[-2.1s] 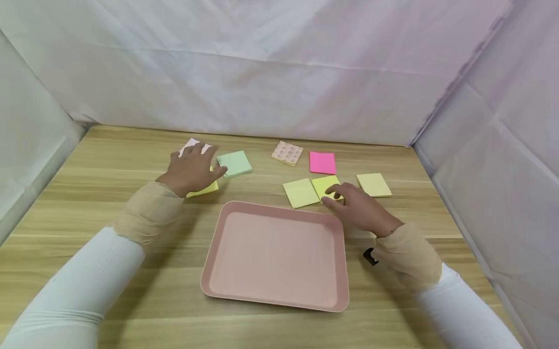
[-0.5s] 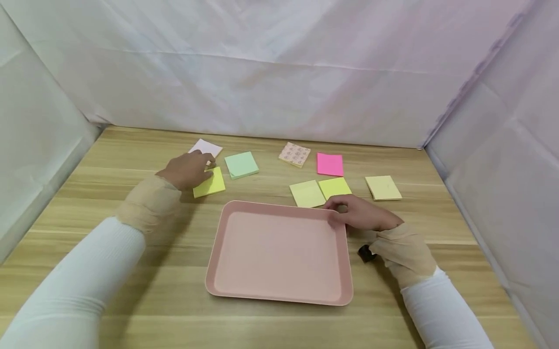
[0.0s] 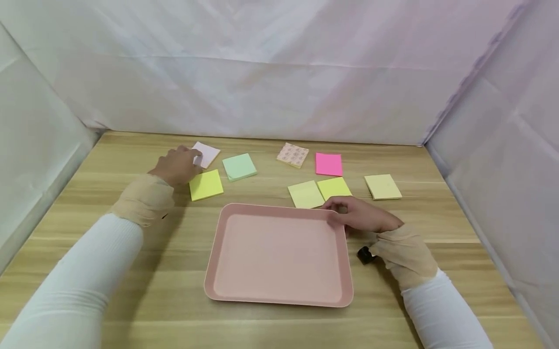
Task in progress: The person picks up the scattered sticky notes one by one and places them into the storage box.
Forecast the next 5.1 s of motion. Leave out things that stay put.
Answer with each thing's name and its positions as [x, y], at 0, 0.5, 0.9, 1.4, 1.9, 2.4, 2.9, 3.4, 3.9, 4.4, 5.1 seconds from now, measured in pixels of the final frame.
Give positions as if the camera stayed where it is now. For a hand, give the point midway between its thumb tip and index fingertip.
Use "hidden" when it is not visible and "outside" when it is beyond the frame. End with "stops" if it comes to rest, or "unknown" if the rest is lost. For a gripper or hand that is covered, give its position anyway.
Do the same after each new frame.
left hand: [200, 161] [199, 161] [203, 163] [204, 175] [205, 181] [202, 184] [201, 184] [200, 186] [199, 185] [202, 183] [199, 173]

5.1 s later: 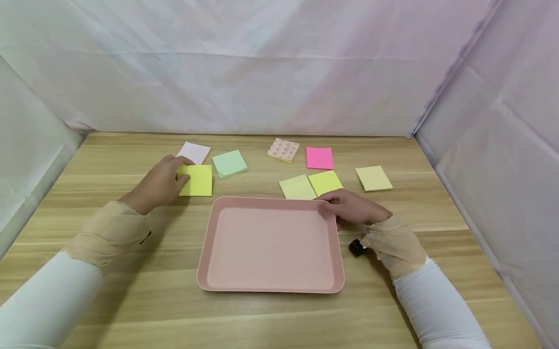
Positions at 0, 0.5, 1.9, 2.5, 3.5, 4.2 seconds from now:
neon yellow sticky note pad: [195, 180] [198, 178] [233, 205] [236, 217] [238, 233] [239, 233]
left hand: [188, 171] [188, 167] [228, 190] [231, 203] [239, 224] [239, 226]

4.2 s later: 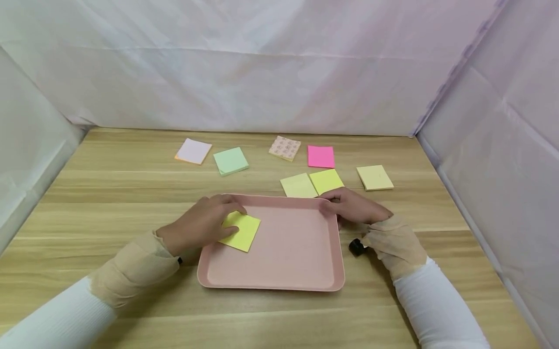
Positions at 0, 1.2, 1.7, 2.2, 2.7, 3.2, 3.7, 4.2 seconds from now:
left hand: [239, 224] [222, 168] [217, 156] [212, 154] [201, 151] [198, 153] [192, 158] [189, 159]

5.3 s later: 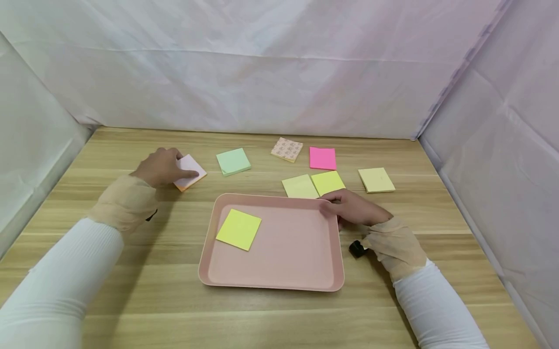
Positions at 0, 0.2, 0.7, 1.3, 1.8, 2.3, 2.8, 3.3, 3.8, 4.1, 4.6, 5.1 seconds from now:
white sticky note pad with orange edge: [186, 172] [187, 170] [189, 168] [200, 161] [226, 172] [240, 203] [240, 224] [239, 233] [236, 244] stops
left hand: [186, 168] [187, 163] [185, 158] [194, 147] [224, 156] [244, 190] [245, 212] [246, 222] [242, 235] [242, 236] [243, 236] [246, 213]

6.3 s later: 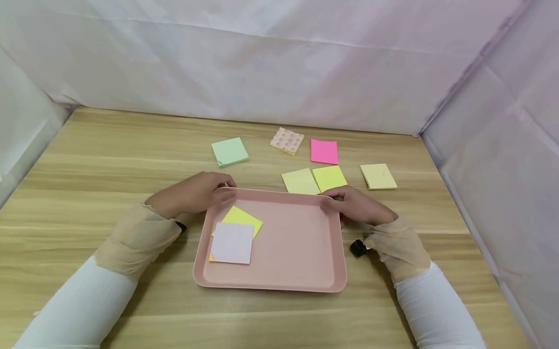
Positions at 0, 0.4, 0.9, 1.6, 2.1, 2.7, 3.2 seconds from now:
pale yellow sticky note pad: [378, 176] [378, 176] [378, 176] [376, 175] [376, 179] [374, 180] [369, 184]
right hand: [319, 206] [318, 205] [343, 179] [374, 173] [374, 179] [369, 182] [379, 174]

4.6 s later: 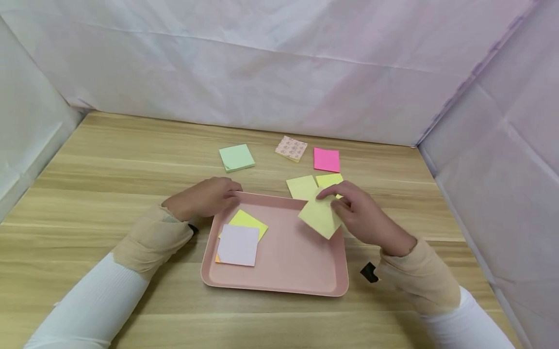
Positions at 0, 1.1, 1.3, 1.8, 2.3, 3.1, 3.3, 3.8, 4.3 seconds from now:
pale yellow sticky note pad: [322, 214] [304, 248] stops
right hand: [327, 202] [305, 239] [308, 241] [311, 242] [309, 236] [335, 185] [333, 183] stops

